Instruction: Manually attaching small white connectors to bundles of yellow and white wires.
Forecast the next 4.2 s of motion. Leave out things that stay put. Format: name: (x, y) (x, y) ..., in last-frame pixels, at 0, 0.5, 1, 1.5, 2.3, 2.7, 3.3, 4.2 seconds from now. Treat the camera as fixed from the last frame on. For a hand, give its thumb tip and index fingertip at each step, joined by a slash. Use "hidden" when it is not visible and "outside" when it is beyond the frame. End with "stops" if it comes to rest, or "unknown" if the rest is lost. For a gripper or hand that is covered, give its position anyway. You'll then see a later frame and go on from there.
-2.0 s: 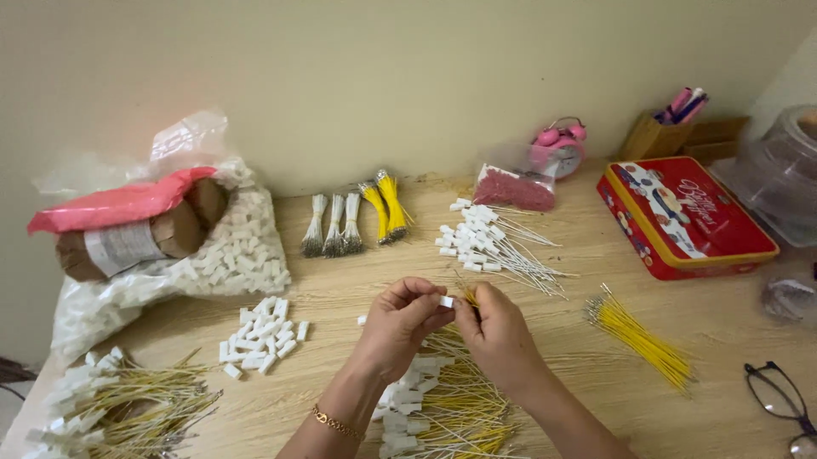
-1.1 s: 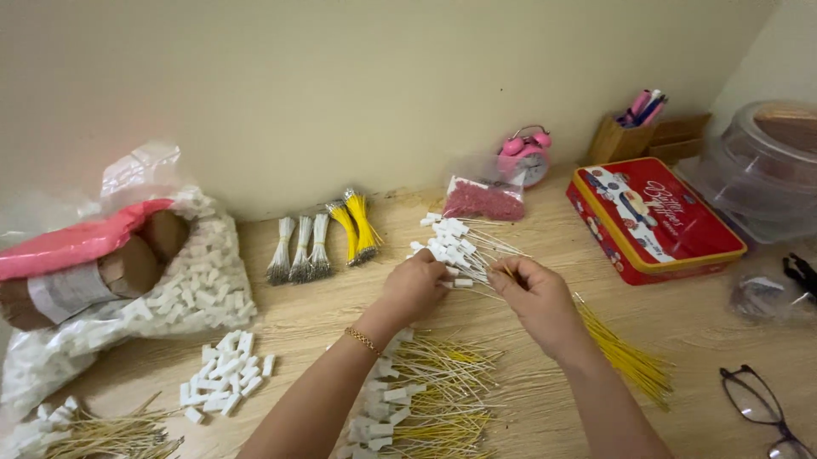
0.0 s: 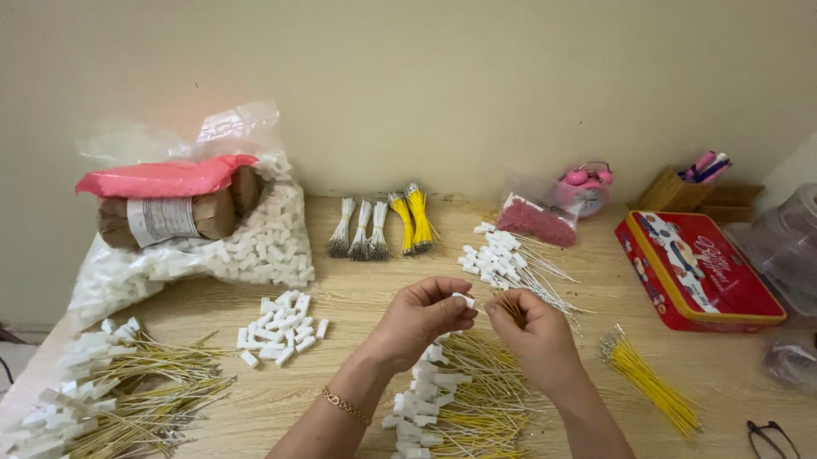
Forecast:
white connector with wire: (463, 301) (466, 305) (468, 307) (436, 352) hidden hidden hidden hidden
white connector with wire: hidden hidden hidden hidden hidden (495, 293) (490, 297) (461, 306)
small bunch of yellow wires: (509, 307) (506, 311) (499, 310) (507, 311) (572, 287) (559, 288) (529, 305) (510, 313)
left hand: (460, 303)/(467, 289) (462, 305)/(468, 295) (462, 304)/(468, 296) (460, 324)/(464, 326) (492, 299)/(494, 289) (490, 296)/(490, 288) (479, 295)/(488, 287) (453, 295)/(464, 302)
right hand: (492, 313)/(489, 314) (488, 318)/(485, 309) (491, 322)/(488, 321) (505, 301)/(496, 310) (559, 284)/(553, 283) (552, 289)/(541, 291) (509, 310)/(507, 306) (495, 313)/(492, 310)

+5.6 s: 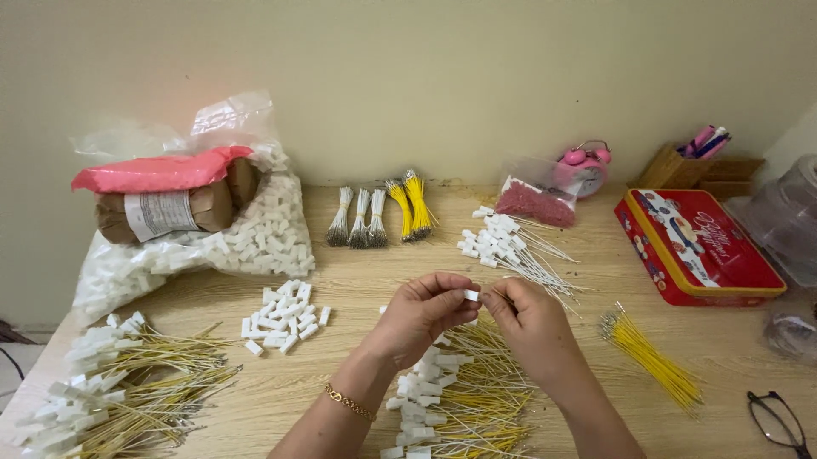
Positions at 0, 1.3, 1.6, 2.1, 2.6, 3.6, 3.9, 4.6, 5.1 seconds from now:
white connector with wire: (471, 296) (464, 315) hidden hidden hidden hidden hidden hidden hidden
white connector with wire: hidden (511, 276) (511, 276) (514, 278) (489, 286) (476, 289) (475, 291) (478, 300) (467, 318)
small bunch of yellow wires: (500, 301) (550, 288) (536, 298) (572, 298) (536, 301) (518, 294) (508, 296) (505, 304) (580, 267)
left hand: (459, 293)/(467, 284) (466, 305)/(467, 292) (473, 295)/(475, 279) (511, 280)/(507, 276) (492, 291)/(497, 293) (465, 282)/(474, 277) (463, 279)/(472, 286) (472, 286)/(473, 294) (470, 289)/(466, 286)
right hand: (485, 299)/(487, 302) (540, 303)/(533, 286) (527, 311)/(511, 281) (575, 304)/(555, 308) (535, 306)/(525, 318) (501, 302)/(497, 293) (499, 303)/(499, 296) (496, 310)/(494, 309) (580, 269)/(566, 263)

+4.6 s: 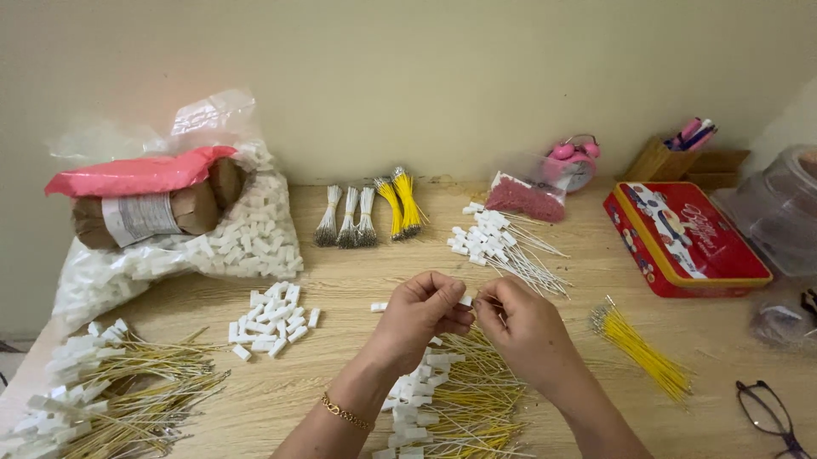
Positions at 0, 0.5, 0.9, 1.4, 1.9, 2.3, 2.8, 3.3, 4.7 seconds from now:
white connector with wire: (465, 301) (455, 318) hidden hidden hidden hidden hidden hidden hidden
white connector with wire: hidden hidden (473, 260) (477, 261) (469, 270) (444, 293) (437, 299) (441, 301) hidden
small bunch of yellow wires: (492, 305) (567, 265) (564, 279) (551, 279) (520, 276) (473, 298) (457, 303) (459, 303) hidden
left hand: (458, 287)/(459, 295) (457, 288)/(454, 286) (474, 268)/(472, 252) (470, 264)/(475, 256) (475, 270)/(477, 270) (435, 297)/(442, 280) (438, 304)/(439, 293) (439, 303)/(442, 294) (450, 271)/(450, 261)
right hand: (483, 311)/(481, 310) (567, 268)/(554, 261) (556, 280)/(546, 281) (543, 286)/(536, 278) (517, 289)/(508, 265) (467, 307)/(462, 296) (460, 313)/(457, 307) (463, 310)/(463, 310) (646, 316)/(641, 319)

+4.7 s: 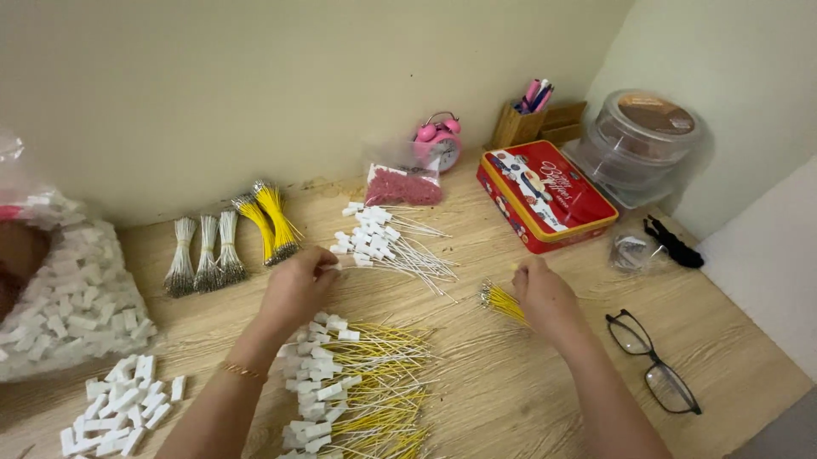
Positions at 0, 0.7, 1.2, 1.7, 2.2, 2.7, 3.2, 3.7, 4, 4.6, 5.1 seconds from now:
white connector with wire: (336, 266) (341, 297) (327, 316) (330, 315) (333, 315) (339, 315) (338, 312) (347, 334) stops
white connector with wire: hidden hidden hidden hidden hidden hidden hidden hidden hidden (359, 269) (334, 283)
small bunch of yellow wires: (517, 293) (391, 285) (349, 305) (353, 307) (369, 307) (365, 314) (358, 309) (401, 278) (428, 258) (420, 272) (390, 293)
left hand: (337, 278)/(335, 266) (343, 308)/(351, 291) (327, 320)/(334, 315) (328, 314)/(336, 319) (329, 315)/(337, 307) (324, 312)/(334, 301) (324, 308)/(333, 300) (339, 321)/(340, 321) (356, 276)/(359, 259) (356, 279)/(355, 273) (325, 302)/(332, 286)
right hand: (521, 275)/(521, 278) (386, 296)/(383, 298) (348, 319)/(350, 324) (349, 319)/(348, 325) (353, 321)/(351, 320) (354, 327)/(354, 325) (355, 324)/(358, 325) (401, 278)/(389, 280) (422, 263)/(420, 256) (402, 282)/(398, 273) (371, 301)/(367, 298)

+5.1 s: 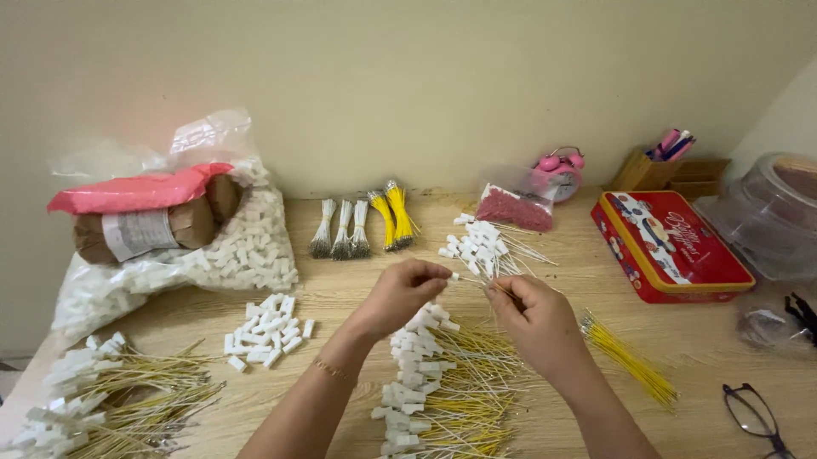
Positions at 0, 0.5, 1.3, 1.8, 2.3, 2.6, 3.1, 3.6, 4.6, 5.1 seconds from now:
white connector with wire: (453, 275) (438, 310) (447, 310) (444, 317) (442, 313) (442, 313) hidden hidden hidden hidden
white connector with wire: hidden (449, 276) (449, 276) (449, 276) (450, 278) (451, 271) (438, 305) (439, 310) (454, 314) (440, 310)
small bunch of yellow wires: (508, 293) (481, 310) (474, 310) (506, 294) (527, 289) (512, 291) (488, 305) (476, 312) (479, 317) (484, 316)
left hand: (443, 290)/(449, 279) (426, 306)/(439, 298) (436, 307)/(444, 301) (438, 318)/(440, 319) (450, 286)/(449, 278) (456, 277)/(458, 267) (428, 299)/(437, 295) (426, 301)/(437, 300) (445, 307)/(449, 308) (424, 283)/(426, 285)
right hand: (490, 296)/(485, 293) (467, 319)/(467, 316) (465, 318)/(467, 324) (511, 297)/(498, 293) (516, 298)/(515, 287) (490, 297)/(491, 290) (472, 309)/(463, 300) (468, 323)/(459, 314) (471, 325)/(470, 324) (485, 319)/(473, 320)

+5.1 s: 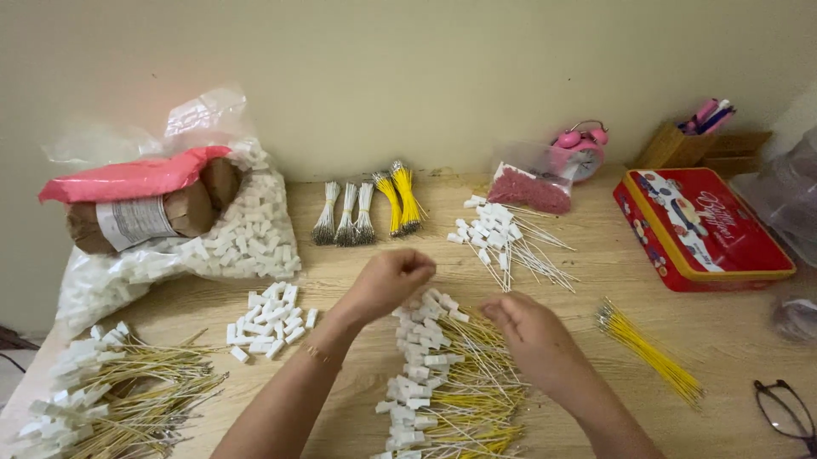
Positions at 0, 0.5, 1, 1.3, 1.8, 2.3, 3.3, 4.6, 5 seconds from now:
white connector with wire: hidden hidden (461, 249) (456, 252) (447, 300) (443, 300) (458, 326) hidden hidden
white connector with wire: hidden hidden hidden hidden hidden hidden hidden (457, 231) (457, 262)
small bunch of yellow wires: (493, 309) (514, 299) (516, 300) (526, 283) (477, 307) (471, 307) (477, 328) hidden hidden
small bunch of yellow wires: hidden hidden hidden hidden hidden hidden hidden (649, 303) (592, 294)
left hand: (430, 274)/(432, 276) (465, 246)/(466, 239) (459, 256)/(462, 247) (459, 258)/(462, 252) (437, 301)/(448, 289) (439, 307)/(447, 290) (460, 333)/(466, 322) (457, 237)/(458, 229) (453, 268)/(458, 255)
right hand: (494, 312)/(482, 312) (505, 302)/(500, 303) (502, 306)/(496, 305) (513, 292)/(508, 288) (475, 314)/(475, 312) (470, 317)/(468, 307) (477, 337)/(474, 346) (651, 317)/(656, 311) (573, 308)/(575, 299)

